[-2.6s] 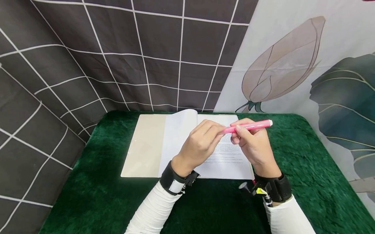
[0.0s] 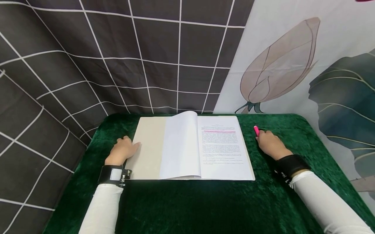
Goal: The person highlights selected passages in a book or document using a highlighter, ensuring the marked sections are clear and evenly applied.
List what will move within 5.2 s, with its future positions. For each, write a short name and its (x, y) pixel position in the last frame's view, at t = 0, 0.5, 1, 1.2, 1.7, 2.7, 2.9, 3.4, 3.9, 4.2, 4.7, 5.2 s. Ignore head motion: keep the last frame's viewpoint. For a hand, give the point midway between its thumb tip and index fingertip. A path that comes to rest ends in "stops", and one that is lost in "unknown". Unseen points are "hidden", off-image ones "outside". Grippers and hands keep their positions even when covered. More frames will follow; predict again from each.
cream-covered document booklet: (190, 147) (190, 147) (190, 147) (190, 147) (190, 146) (189, 145) (189, 144) (193, 143) (198, 142) (202, 142) (208, 142) hidden
left hand: (133, 141) (132, 141) (133, 141) (133, 141) (133, 143) (132, 137) (134, 133) (143, 127) (156, 131) (166, 135) (182, 135) unknown
right hand: (262, 137) (263, 129) (252, 125) (249, 129) (250, 132) stops

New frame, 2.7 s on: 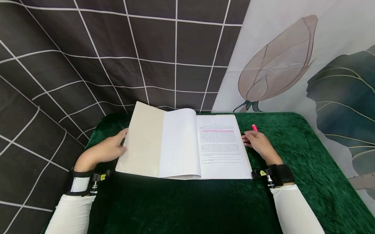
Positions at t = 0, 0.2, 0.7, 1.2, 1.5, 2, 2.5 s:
cream-covered document booklet: (186, 144) (187, 144) (190, 142) (196, 142) (199, 142) (205, 142) hidden
left hand: (129, 137) (131, 133) (140, 127) (153, 131) (163, 135) (179, 134) unknown

